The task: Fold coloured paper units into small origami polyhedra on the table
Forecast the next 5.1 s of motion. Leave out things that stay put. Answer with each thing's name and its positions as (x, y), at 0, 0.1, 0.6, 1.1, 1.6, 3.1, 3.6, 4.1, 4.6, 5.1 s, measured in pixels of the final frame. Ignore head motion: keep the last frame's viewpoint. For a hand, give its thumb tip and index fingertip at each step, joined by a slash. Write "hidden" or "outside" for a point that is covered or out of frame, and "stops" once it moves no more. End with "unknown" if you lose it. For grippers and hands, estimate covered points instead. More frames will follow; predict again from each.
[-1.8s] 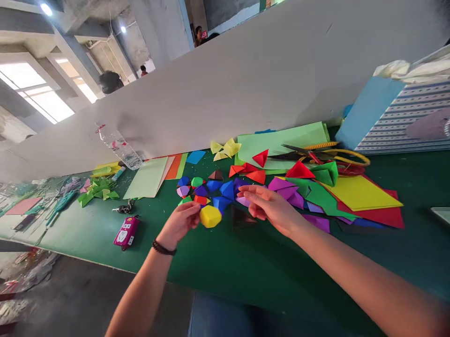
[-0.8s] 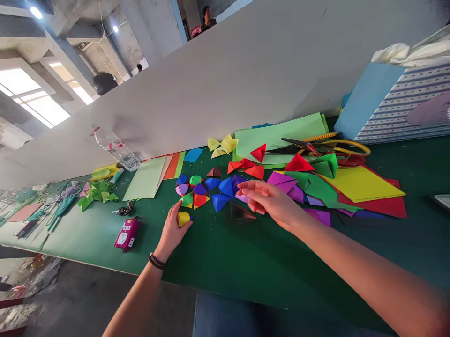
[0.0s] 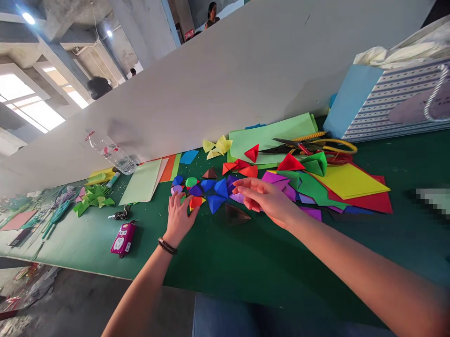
magenta folded paper unit: hidden hidden hidden hidden hidden (309, 138) (301, 142) (292, 149) (289, 152) (289, 152)
dark brown folded paper unit: (236, 214) (236, 214) (236, 214) (238, 208) (242, 193) (245, 206) stops
left hand: (196, 207)/(193, 196) (197, 206)/(194, 198) (201, 197)/(199, 191) (244, 219)/(232, 190) (245, 195)/(235, 173) (246, 182)/(250, 177) (246, 178)/(251, 177) (228, 182)/(227, 178) (233, 187)/(233, 182) (234, 183)/(237, 181)
right hand: (235, 188)/(234, 187) (236, 187)/(235, 187) (269, 156)/(268, 156) (270, 172)/(270, 172) (302, 153)/(295, 147) (324, 129)/(320, 128) (309, 137)/(314, 129) (293, 147)/(302, 137) (288, 152)/(298, 141) (289, 152)/(298, 141)

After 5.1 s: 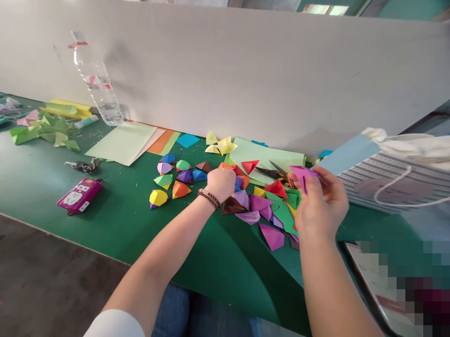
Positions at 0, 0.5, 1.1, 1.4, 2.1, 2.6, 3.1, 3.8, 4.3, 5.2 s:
magenta folded paper unit: (303, 176) (302, 176) (306, 176) (304, 176) (301, 176) (300, 176) (301, 176) (322, 176) (338, 174) (357, 174)
left hand: (227, 182)/(229, 182) (240, 183)/(241, 186) (244, 179)/(245, 179) (230, 167)/(228, 165) (254, 186)/(241, 172) (256, 187)/(243, 175) (255, 184)/(244, 172) (267, 179)/(266, 179) (275, 170)/(270, 168) (258, 153)/(257, 158)
right hand: (307, 176)/(315, 170) (307, 177)/(313, 170) (311, 176)/(319, 169) (310, 176)/(317, 170) (306, 176)/(313, 170) (307, 177)/(313, 170) (308, 176)/(313, 170) (339, 171)/(334, 172) (363, 170)/(349, 172) (382, 172)/(373, 173)

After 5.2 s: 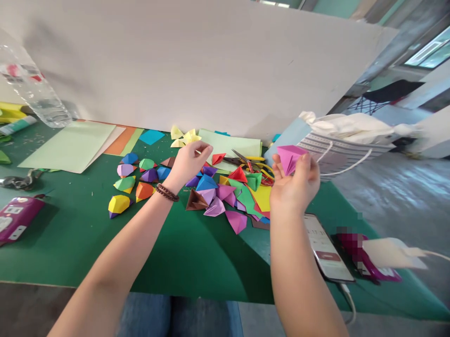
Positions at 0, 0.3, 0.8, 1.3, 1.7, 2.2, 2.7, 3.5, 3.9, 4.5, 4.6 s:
magenta folded paper unit: (290, 158) (279, 159) (239, 173) (239, 176) (232, 179) (228, 176) (219, 179) (225, 176) (257, 166) (247, 166) (252, 162)
blue folded paper unit: (206, 183) (206, 183) (206, 183) (206, 183) (206, 183) (206, 183) (206, 183) (209, 176) (223, 169) (215, 168) (218, 169)
left hand: (211, 148)/(212, 153) (212, 165)/(210, 170) (222, 187)/(220, 189) (209, 184)/(213, 182) (192, 180)/(195, 180) (204, 186)/(198, 185) (209, 185)/(204, 183) (216, 182)/(210, 181) (221, 158)/(219, 160) (221, 163)/(219, 168) (225, 165)/(222, 170)
right hand: (305, 154)/(301, 155) (287, 155)/(286, 154) (244, 164)/(244, 168) (239, 169)/(240, 168) (232, 173)/(233, 171) (228, 173)/(229, 168) (220, 177)/(220, 171) (231, 171)/(228, 167) (271, 158)/(256, 159) (251, 167)/(255, 159) (247, 167)/(258, 159)

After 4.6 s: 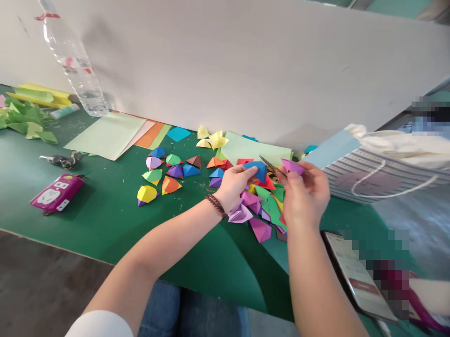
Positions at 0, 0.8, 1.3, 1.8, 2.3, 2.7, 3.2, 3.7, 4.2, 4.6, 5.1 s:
magenta folded paper unit: (292, 168) (275, 170) (269, 173) (269, 175) (265, 175) (264, 168) (262, 172) (260, 180) (261, 182) (253, 188) (218, 228)
blue folded paper unit: (257, 170) (259, 177) (258, 174) (262, 166) (256, 166) (254, 163) (250, 166) (251, 171) (253, 174) (244, 182) (204, 222)
left hand: (258, 167)/(254, 172) (258, 162)/(262, 171) (260, 164)/(259, 171) (267, 169)/(261, 175) (268, 175)/(259, 174) (265, 173)/(252, 167) (261, 175)/(254, 167) (262, 183)/(253, 176) (269, 181)/(263, 180) (261, 189)/(253, 189) (209, 221)/(217, 218)
right hand: (286, 173)/(299, 165) (266, 180)/(280, 165) (260, 179)/(273, 167) (259, 178)/(269, 169) (258, 181)/(265, 168) (265, 181)/(265, 166) (265, 182)/(275, 166) (267, 177)/(274, 165) (268, 178)/(276, 165) (262, 183)/(262, 169) (194, 176)/(192, 165)

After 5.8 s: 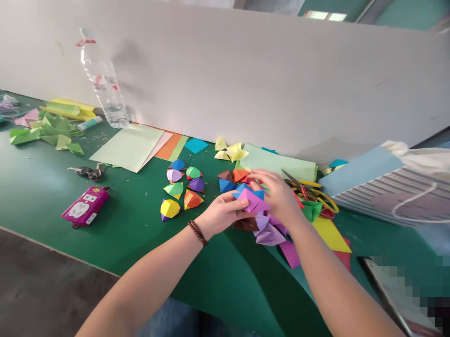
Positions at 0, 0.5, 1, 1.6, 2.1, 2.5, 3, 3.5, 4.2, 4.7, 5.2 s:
magenta folded paper unit: (253, 202) (267, 220) (265, 214) (263, 202) (270, 213) (259, 216) (263, 224) (264, 221) (272, 218) (273, 215) (277, 216)
blue folded paper unit: (246, 191) (260, 213) (257, 210) (265, 213) (256, 215) (260, 221) (268, 230) (261, 229) (259, 221) (260, 221) (260, 215)
left hand: (250, 202)/(250, 200) (277, 225)/(268, 220) (278, 221)/(269, 215) (261, 200)/(269, 199) (251, 215)/(259, 207) (251, 220)/(262, 209) (251, 226)/(271, 220) (255, 225)/(262, 221) (253, 215)/(253, 215) (254, 216)/(263, 211) (257, 207)/(247, 208)
right hand: (251, 184)/(245, 179) (273, 222)/(272, 220) (273, 216)/(269, 216) (278, 229)/(273, 227) (264, 228)/(267, 215) (269, 220)/(268, 212) (273, 225)/(271, 225) (268, 221)/(269, 225) (272, 216)/(269, 217) (273, 217)/(272, 220) (277, 217)/(282, 217)

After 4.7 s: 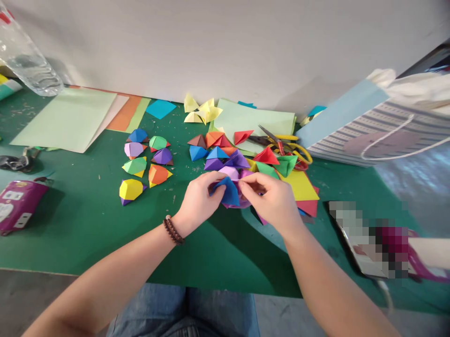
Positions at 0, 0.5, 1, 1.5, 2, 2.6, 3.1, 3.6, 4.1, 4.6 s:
magenta folded paper unit: (240, 182) (243, 183) (229, 174) (232, 180) (233, 184) (234, 191) (232, 185) (229, 189) (234, 186) (236, 184)
blue folded paper unit: (228, 191) (226, 185) (223, 184) (229, 189) (223, 185) (226, 204) (228, 201) (227, 203) (227, 198) (229, 198)
left hand: (221, 186)/(230, 179) (222, 177)/(212, 180) (221, 181)/(215, 174) (224, 192)/(236, 182) (219, 192)/(228, 187) (226, 198)/(230, 193) (226, 192)/(230, 192) (223, 199)/(230, 191) (223, 196)/(229, 189) (228, 191)/(233, 190)
right hand: (240, 184)/(240, 187) (245, 183)/(249, 182) (230, 192)/(230, 178) (236, 187)/(236, 179) (231, 191)/(228, 180) (233, 197)/(226, 179) (234, 194)/(229, 180) (232, 195)/(227, 190) (236, 191)/(232, 186) (236, 191)/(236, 188)

